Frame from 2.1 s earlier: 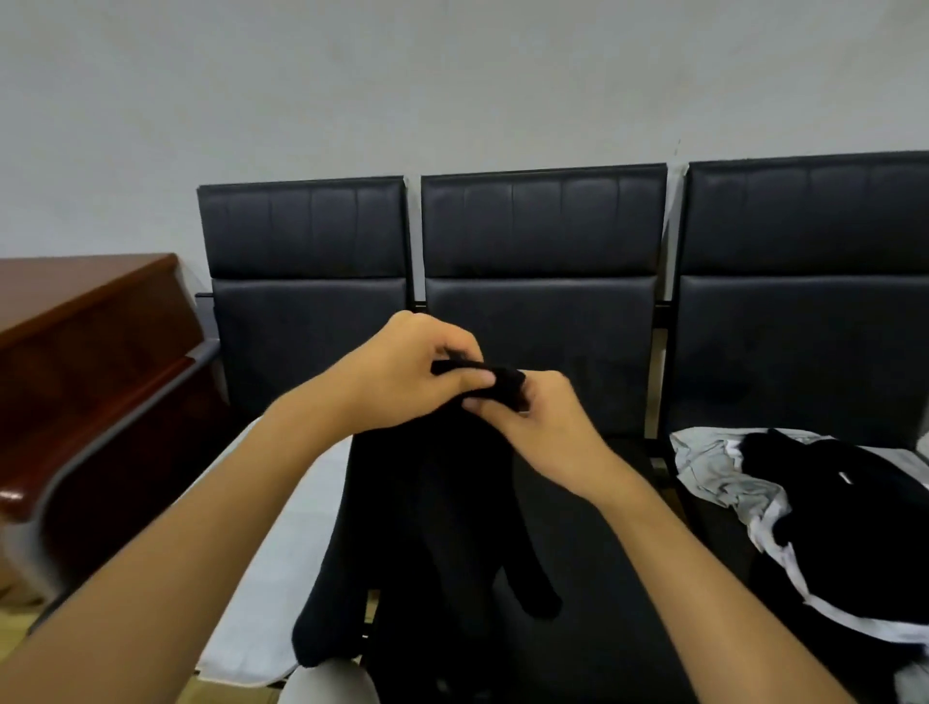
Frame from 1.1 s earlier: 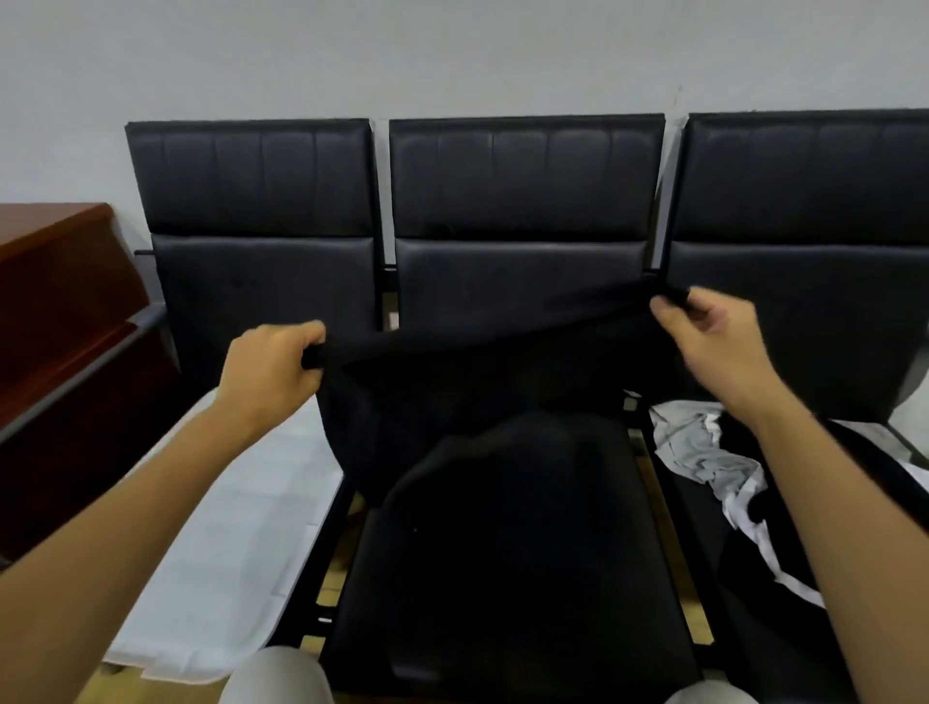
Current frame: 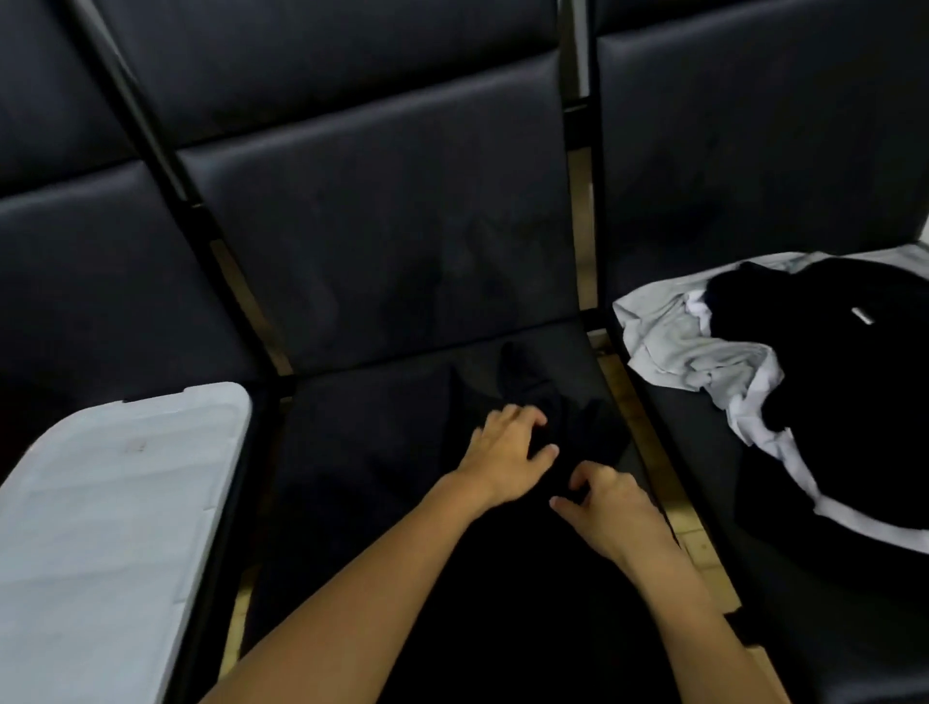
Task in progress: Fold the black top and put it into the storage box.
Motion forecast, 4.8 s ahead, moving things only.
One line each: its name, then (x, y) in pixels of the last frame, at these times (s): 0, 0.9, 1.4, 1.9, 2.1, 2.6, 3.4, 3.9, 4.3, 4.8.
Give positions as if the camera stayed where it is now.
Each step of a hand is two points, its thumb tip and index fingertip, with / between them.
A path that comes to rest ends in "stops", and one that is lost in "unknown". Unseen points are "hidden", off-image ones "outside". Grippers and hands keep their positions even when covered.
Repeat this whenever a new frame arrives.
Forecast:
black top: (450, 537) (503, 488) (579, 479) (588, 485) (587, 482) (436, 459) (412, 524) outside outside (395, 547)
left hand: (557, 445)/(543, 420) (594, 348)/(607, 324) (683, 370)/(695, 353) (697, 347)/(706, 345) (710, 344)/(712, 349) (388, 371)/(402, 390) (399, 374)/(384, 358) outside unknown
right hand: (547, 502)/(571, 497) (647, 419)/(650, 426) (770, 443)/(786, 460) (779, 491)/(783, 488) (768, 476)/(799, 509) (451, 555)/(426, 525) (543, 463)/(571, 486) unknown

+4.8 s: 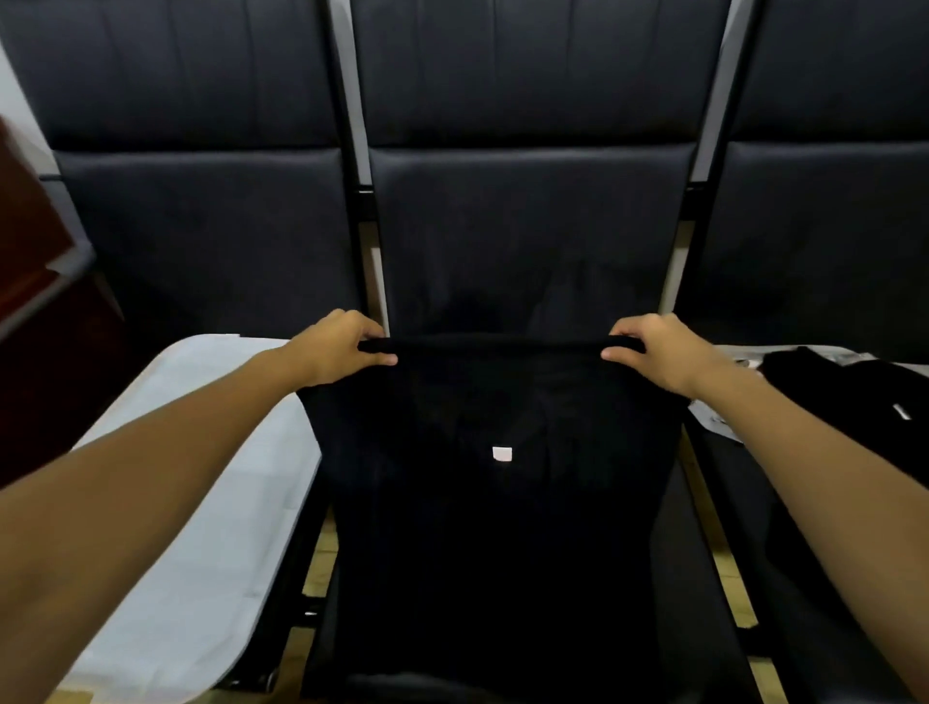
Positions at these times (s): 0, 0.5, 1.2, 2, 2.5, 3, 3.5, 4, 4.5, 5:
black top: (496, 501) (502, 489) (534, 519) (550, 464) (521, 507) (237, 604) outside outside outside hidden
left hand: (397, 360)/(391, 357) (407, 428)/(389, 411) (600, 471)/(603, 430) (480, 383)/(500, 396) (547, 456)/(573, 452) (193, 582)/(195, 580) outside outside outside (449, 520)/(452, 525)
right hand: (601, 353)/(606, 353) (574, 436)/(584, 429) (612, 540)/(636, 516) (531, 509)/(523, 494) (563, 513)/(576, 488) (342, 503)/(311, 511) outside outside outside (492, 495)/(481, 495)

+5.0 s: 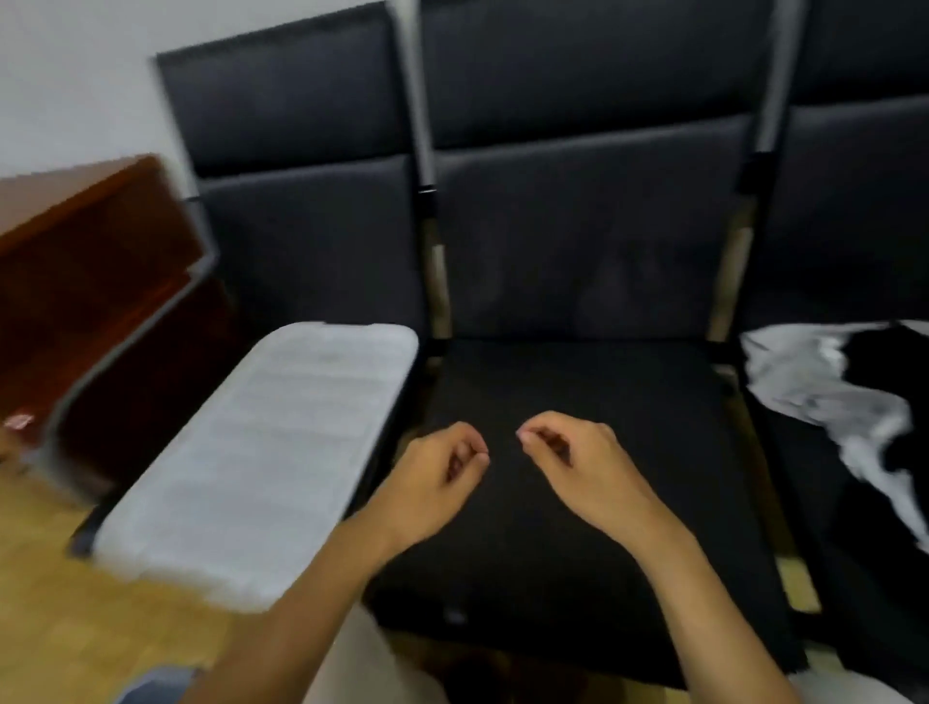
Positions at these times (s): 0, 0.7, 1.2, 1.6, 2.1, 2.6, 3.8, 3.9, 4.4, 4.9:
black top: (893, 385) outside (797, 418) (626, 475) (569, 483) (562, 456) (538, 435) (538, 450) (545, 477) (550, 466)
left hand: (482, 457)/(484, 461) outside (724, 320)/(734, 339) (617, 471)/(606, 438) (583, 432)/(598, 433) (472, 363)/(493, 369) (421, 346)/(427, 382) (473, 364)/(478, 390) (514, 450)/(533, 444) (467, 399)/(458, 408)
right hand: (519, 435)/(510, 435) outside outside (654, 417)/(663, 446) (597, 408)/(577, 420) (635, 455)/(659, 450) (779, 460)/(763, 408) (734, 485)/(701, 421) (579, 441)/(557, 437) (684, 367)/(667, 362)

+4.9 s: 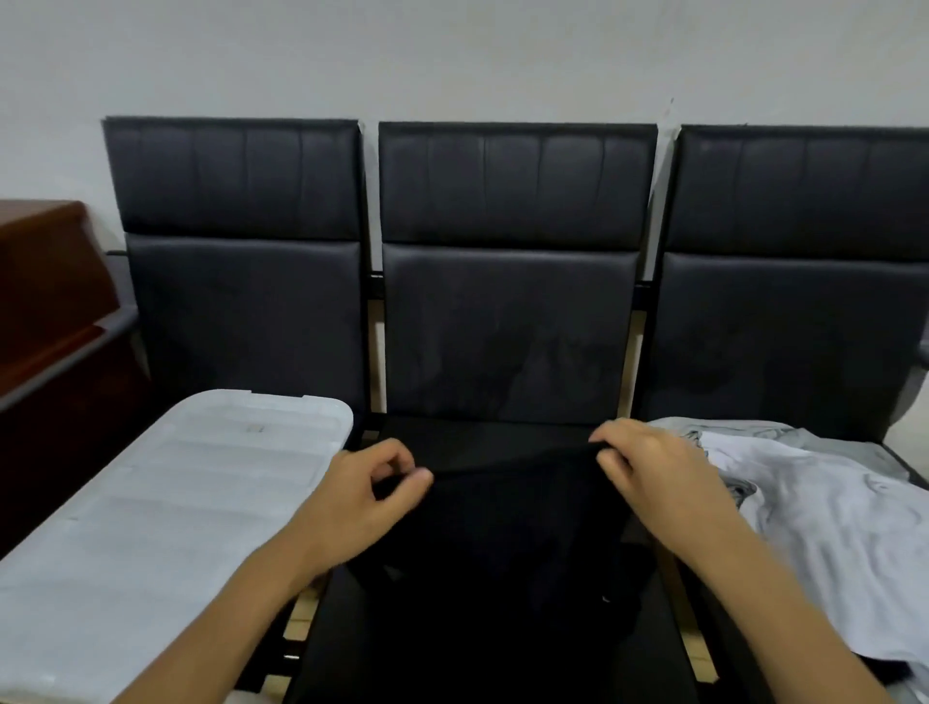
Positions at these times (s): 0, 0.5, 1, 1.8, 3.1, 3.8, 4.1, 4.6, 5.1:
black top: (501, 544) (498, 543) (500, 411) (495, 569) (601, 519) (617, 541) (559, 505) (510, 558) (507, 530)
left hand: (424, 480)/(416, 489) (247, 435)/(229, 427) (295, 259)/(312, 255) (360, 661)/(328, 645) (657, 438)/(670, 421) (708, 452)/(723, 455) (574, 409)/(591, 421) (553, 495)/(599, 483) (506, 444)/(511, 431)
right hand: (605, 455)/(591, 451) (750, 367)/(710, 370) (725, 247)/(703, 243) (590, 636)/(597, 652) (723, 520)/(717, 515) (794, 573)/(794, 557) (619, 512)/(618, 491) (576, 571)/(604, 541) (604, 517)/(607, 526)

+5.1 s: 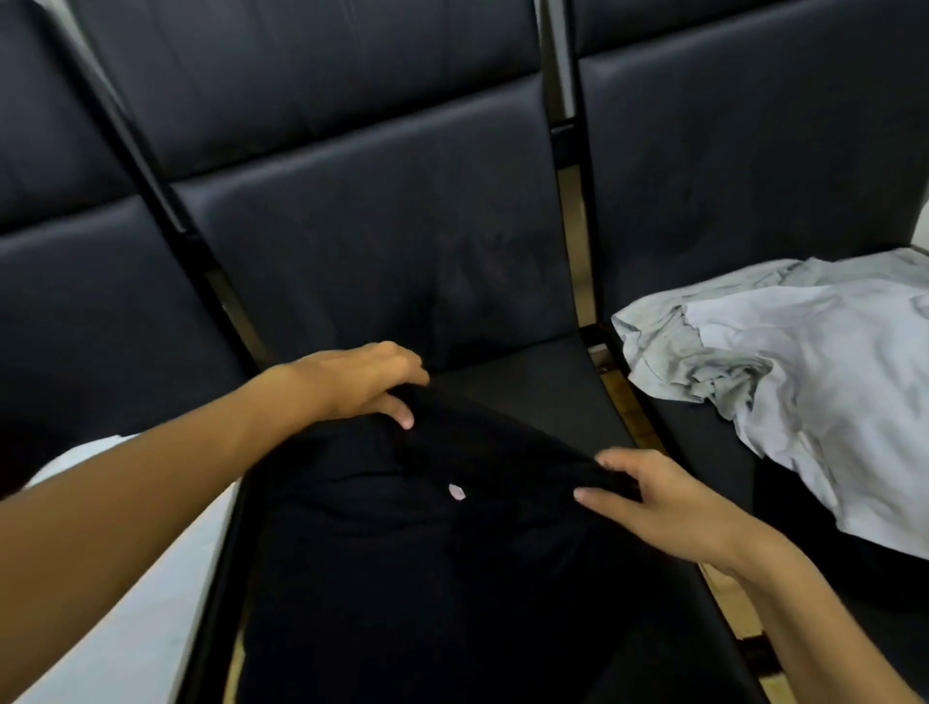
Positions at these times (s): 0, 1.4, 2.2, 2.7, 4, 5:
black top: (443, 552) hidden (404, 464) (430, 502) (500, 519) outside

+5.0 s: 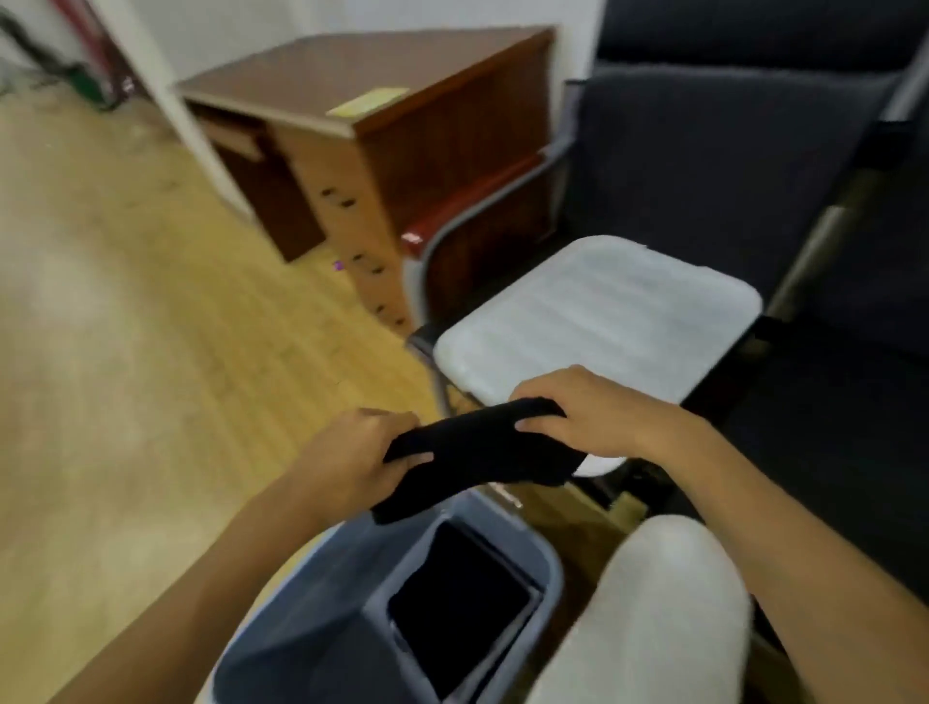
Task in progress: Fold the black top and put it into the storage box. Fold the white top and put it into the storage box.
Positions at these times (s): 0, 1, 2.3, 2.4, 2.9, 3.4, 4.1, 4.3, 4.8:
black top: (479, 453) (433, 615) hidden hidden hidden hidden hidden hidden hidden
left hand: (423, 450)/(405, 457) (408, 571)/(410, 552) outside outside outside outside unknown
right hand: (516, 420)/(515, 430) (500, 532)/(504, 525) outside outside outside outside unknown

